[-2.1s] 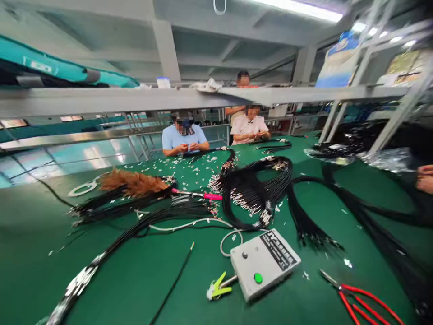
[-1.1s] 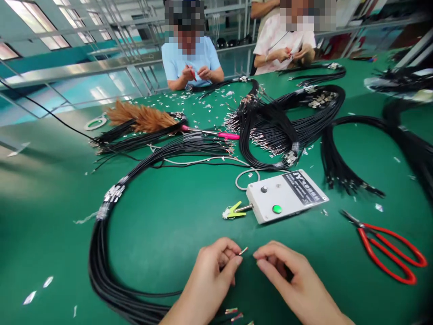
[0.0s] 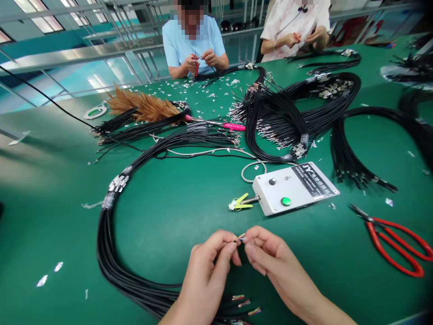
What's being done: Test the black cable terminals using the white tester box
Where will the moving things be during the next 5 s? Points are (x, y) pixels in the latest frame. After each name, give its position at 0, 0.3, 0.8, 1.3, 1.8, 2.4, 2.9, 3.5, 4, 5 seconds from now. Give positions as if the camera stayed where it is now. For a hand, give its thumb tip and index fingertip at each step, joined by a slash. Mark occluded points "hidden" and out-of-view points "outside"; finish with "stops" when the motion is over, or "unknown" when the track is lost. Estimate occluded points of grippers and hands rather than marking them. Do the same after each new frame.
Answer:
black cable: (170, 285) (171, 286) (172, 285) (171, 288) (159, 286) (155, 275) (158, 274) (209, 209) (163, 218) (168, 223)
left hand: (236, 243)/(241, 256) (237, 245)/(242, 260) (244, 243)/(245, 241) (237, 233)/(233, 244) (223, 218)/(224, 227) (227, 203)/(225, 210) (227, 203)/(227, 210) (213, 206)/(212, 212) (165, 148)/(168, 152) (228, 258)/(232, 266)
right hand: (247, 239)/(244, 245) (247, 238)/(243, 245) (239, 241)/(246, 254) (244, 243)/(242, 240) (245, 213)/(243, 205) (246, 201)/(247, 205) (277, 208)/(272, 195) (291, 226)/(288, 215) (275, 266)/(266, 251) (245, 320)/(235, 321)

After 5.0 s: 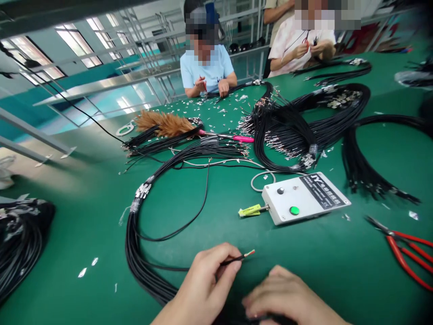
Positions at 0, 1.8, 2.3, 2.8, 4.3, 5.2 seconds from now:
black cable: (177, 269) (178, 276) (180, 273) (181, 269) (183, 248) (159, 271)
left hand: (238, 261)/(243, 268) (233, 254)/(243, 243) unknown
right hand: (255, 322)/(246, 322) (237, 244)/(240, 255) unknown

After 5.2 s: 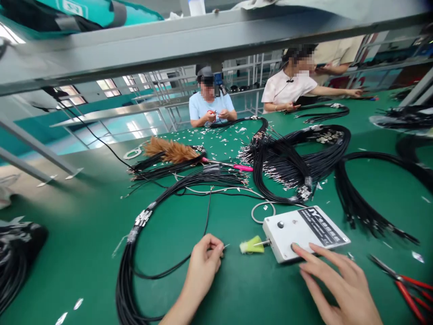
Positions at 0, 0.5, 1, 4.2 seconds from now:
black cable: (157, 318) (194, 255) stops
left hand: (223, 241)/(220, 247) (200, 203)/(200, 200) unknown

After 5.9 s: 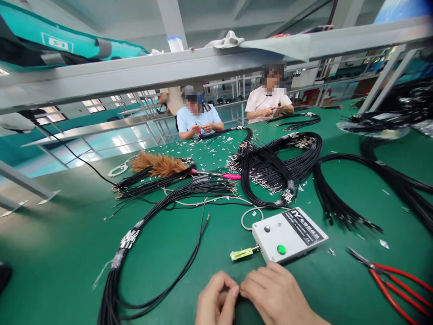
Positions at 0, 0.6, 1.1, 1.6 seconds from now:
black cable: (238, 292) outside (174, 324) (180, 317)
right hand: (247, 285)/(247, 299) (245, 255)/(242, 248) (248, 254)/(250, 256) (247, 254)/(247, 253)

